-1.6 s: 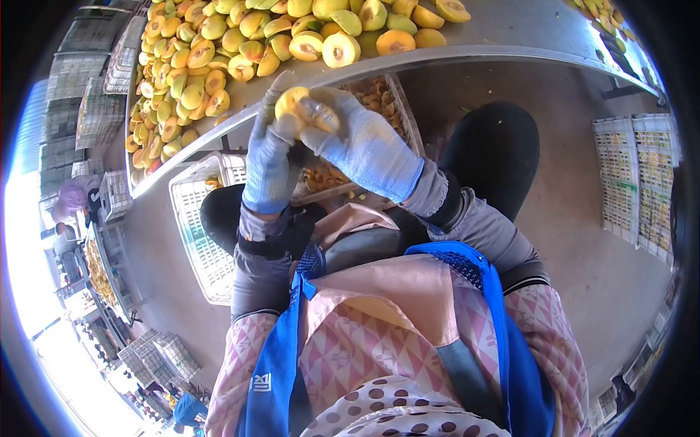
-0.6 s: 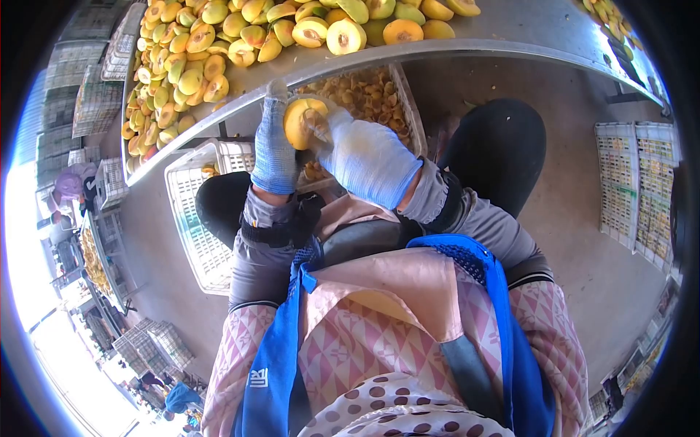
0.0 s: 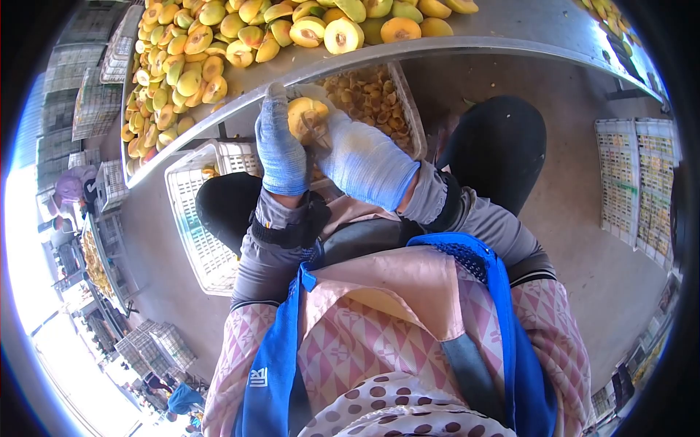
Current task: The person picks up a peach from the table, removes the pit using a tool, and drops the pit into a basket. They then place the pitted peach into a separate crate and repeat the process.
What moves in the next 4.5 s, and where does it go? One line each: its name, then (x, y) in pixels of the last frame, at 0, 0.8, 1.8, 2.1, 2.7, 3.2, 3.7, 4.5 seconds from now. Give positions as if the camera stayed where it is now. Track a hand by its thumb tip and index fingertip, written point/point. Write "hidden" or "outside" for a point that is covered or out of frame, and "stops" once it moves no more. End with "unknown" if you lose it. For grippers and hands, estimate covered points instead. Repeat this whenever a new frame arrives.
small pitting knife: (318, 132) (318, 136) (319, 138) (318, 139) (318, 144) (318, 146) (325, 148) (337, 140)
yellow peach half: (306, 118) (309, 119) (315, 119) (314, 118) (317, 119) (317, 119) (319, 123) (331, 121)
left hand: (270, 91)/(306, 91) (273, 94)/(310, 94) (292, 90)/(323, 95) (288, 93)/(317, 97) (300, 87)/(322, 98) (298, 90)/(322, 100) (307, 95)/(323, 103) (315, 83)/(345, 111)
right hand: (316, 152)/(323, 129) (321, 164)/(315, 155) (330, 157)/(332, 151) (319, 165)/(313, 153) (325, 165)/(319, 157) (321, 164)/(317, 154) (322, 164)/(325, 144) (335, 156)/(333, 167)

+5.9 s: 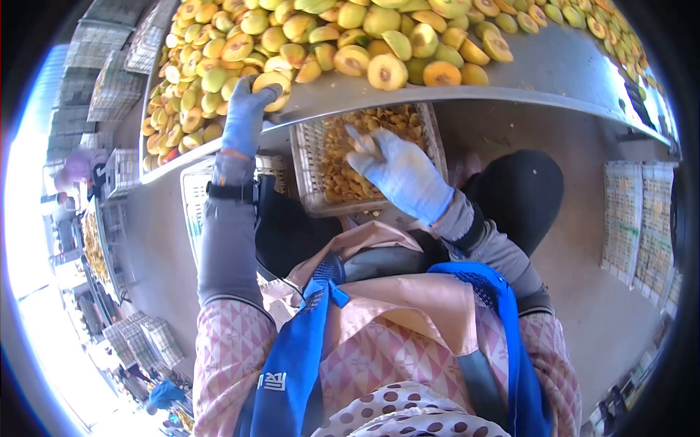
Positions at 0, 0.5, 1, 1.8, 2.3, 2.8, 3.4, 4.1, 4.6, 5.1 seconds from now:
small pitting knife: (364, 143) (382, 138) (373, 143) (367, 154) (365, 156) (369, 170) (365, 173) (364, 181) (373, 180) (379, 175)
yellow peach half: (271, 91) (361, 142) (362, 145) (373, 151) (375, 154) (368, 162) (372, 157) (372, 155) (376, 161) (358, 155)
left hand: (280, 90)/(275, 80) (344, 122)/(357, 108) (358, 134)/(357, 113) (355, 137)/(360, 124) (359, 141)/(364, 126) (346, 127)/(378, 133) (351, 122)/(373, 129) (362, 125)/(375, 135) (361, 128)/(377, 141) (336, 117)/(365, 121)
right hand: (355, 158)/(365, 146) (370, 156)/(371, 139) (372, 165)/(387, 153) (367, 182)/(363, 169) (365, 183)/(364, 171) (366, 203)/(363, 189) (365, 198)/(357, 187) (371, 196)/(370, 174) (369, 197)/(366, 183) (380, 193)/(367, 175)

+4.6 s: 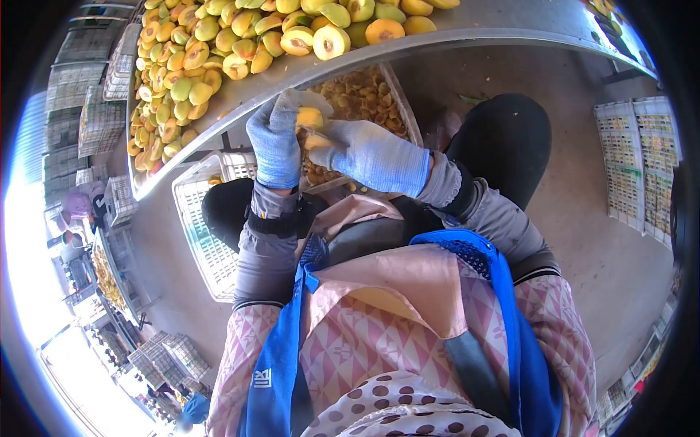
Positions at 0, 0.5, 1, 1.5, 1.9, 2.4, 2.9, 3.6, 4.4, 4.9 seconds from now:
small pitting knife: (317, 140) (316, 131) (324, 142) (331, 117) (328, 76) (305, 130) (310, 122) (311, 134) (311, 139) (314, 147)
yellow peach half: (310, 118) (300, 119) (182, 225) hidden hidden hidden hidden hidden hidden hidden
yellow peach half: (297, 40) (297, 40) (297, 40) (299, 37) (290, 78) (272, 117) (289, 112) (299, 118) (302, 118) (304, 125)
left hand: (288, 91)/(312, 101) (272, 90)/(303, 87) (173, 204)/(174, 203) (295, 43)/(296, 25) (302, 79)/(298, 67) (245, 105)/(266, 90) (270, 102)/(281, 88) (289, 101)/(297, 94) (280, 103)/(297, 96) (281, 105)/(307, 104)
right hand: (314, 156)/(313, 146) (315, 146)/(308, 136) (327, 159)/(339, 138) (328, 136)/(342, 115) (316, 93)/(323, 76) (303, 152)/(316, 129) (312, 148)/(327, 127) (320, 159)/(328, 134) (311, 157)/(317, 138) (324, 166)/(328, 150)

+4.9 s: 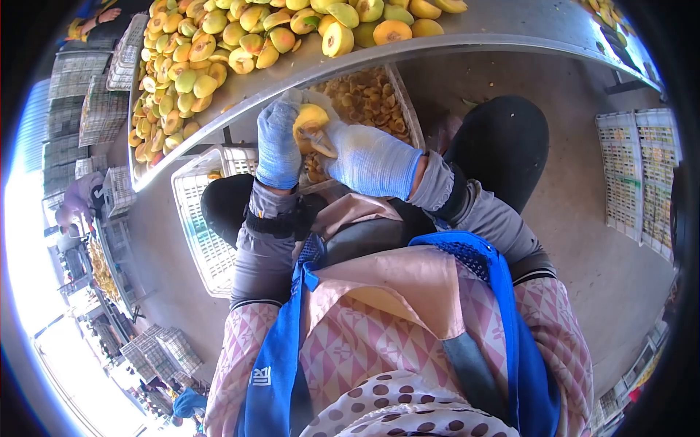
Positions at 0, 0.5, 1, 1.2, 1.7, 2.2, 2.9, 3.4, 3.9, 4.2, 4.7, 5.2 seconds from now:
small pitting knife: (318, 143) (313, 145) (318, 143) (322, 145) (326, 138) (335, 140) (349, 105) (334, 98) (318, 117) (322, 116) (326, 124) (333, 109)
yellow peach half: (310, 120) (305, 121) (306, 119) (311, 122) (318, 114) (177, 189) hidden hidden hidden hidden hidden hidden
yellow peach half: (338, 40) (338, 40) (338, 40) (338, 40) (338, 40) (338, 40) (342, 39) (305, 85) (309, 102) (310, 105) (321, 107) (297, 109)
left hand: (287, 100)/(313, 100) (276, 93)/(307, 91) (289, 92)/(305, 97) (296, 97)/(310, 99) (297, 84)/(324, 97) (165, 173)/(167, 168) (349, 43)/(328, 24) (251, 59)/(297, 56) (287, 80)/(302, 82) (281, 84)/(294, 78) (301, 80)/(325, 88) (256, 88)/(298, 84)
right hand: (327, 163)/(332, 147) (315, 169)/(308, 158) (331, 159)/(331, 136) (327, 160)/(331, 138) (318, 157)/(317, 143) (338, 155)/(344, 135) (344, 125)/(360, 104) (325, 117)/(341, 102) (322, 142)/(339, 121) (319, 137)/(337, 121) (344, 145)/(353, 131) (324, 133)/(335, 114)

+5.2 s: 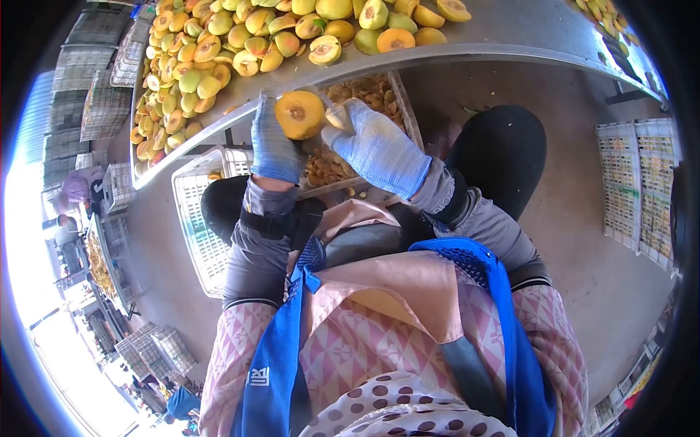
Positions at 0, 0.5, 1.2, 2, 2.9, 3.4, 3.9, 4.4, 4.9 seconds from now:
small pitting knife: (336, 116) (330, 118) (326, 130) (339, 120) (333, 117) (362, 90) (349, 90) (326, 116) (330, 114)
yellow peach half: (300, 115) (316, 112) (316, 122) (188, 130) hidden hidden hidden hidden hidden
yellow peach half: (325, 50) (325, 50) (325, 50) (325, 50) (325, 50) (327, 47) (312, 96) (311, 115) (315, 108)
left hand: (261, 92)/(301, 90) (281, 90)/(312, 86) (292, 99)/(311, 87) (172, 127)/(195, 115) (250, 66)/(252, 63) (329, 46)/(321, 27) (261, 85)/(300, 64) (273, 95)/(313, 81) (302, 91)/(310, 78)
right hand: (326, 139)/(337, 121) (328, 141)/(345, 122) (329, 154)/(338, 137) (329, 141)/(339, 131) (324, 134)/(335, 124) (351, 107)/(366, 92) (326, 108)/(339, 94) (317, 140)/(321, 117) (327, 136)/(345, 114)

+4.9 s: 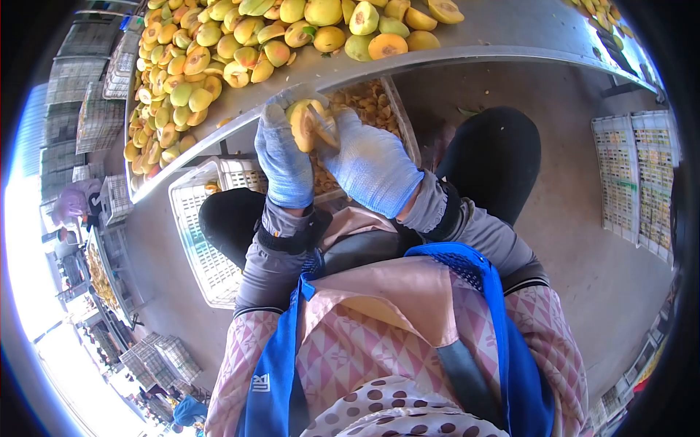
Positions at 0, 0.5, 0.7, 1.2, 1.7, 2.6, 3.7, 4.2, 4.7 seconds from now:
small pitting knife: (323, 128) (324, 143) (325, 149) (324, 156) (325, 160) (323, 162) (327, 163) (328, 163) (314, 160)
yellow peach half: (307, 123) (311, 131) (311, 136) (311, 140) (315, 139) (314, 140) (317, 136) (317, 139) (280, 155)
left hand: (292, 110)/(301, 92) (300, 111)/(305, 102) (309, 119)/(304, 104) (305, 122)/(300, 105) (293, 112)/(315, 113) (290, 108)/(323, 116) (300, 108)/(317, 115) (302, 116)/(322, 124) (271, 144)/(276, 124)
right hand: (321, 152)/(338, 128) (332, 164)/(343, 140) (335, 169)/(344, 146) (331, 177)/(333, 151) (328, 179)/(328, 152) (323, 185)/(320, 156) (337, 179)/(335, 161) (318, 184)/(314, 168) (309, 184)/(303, 173)

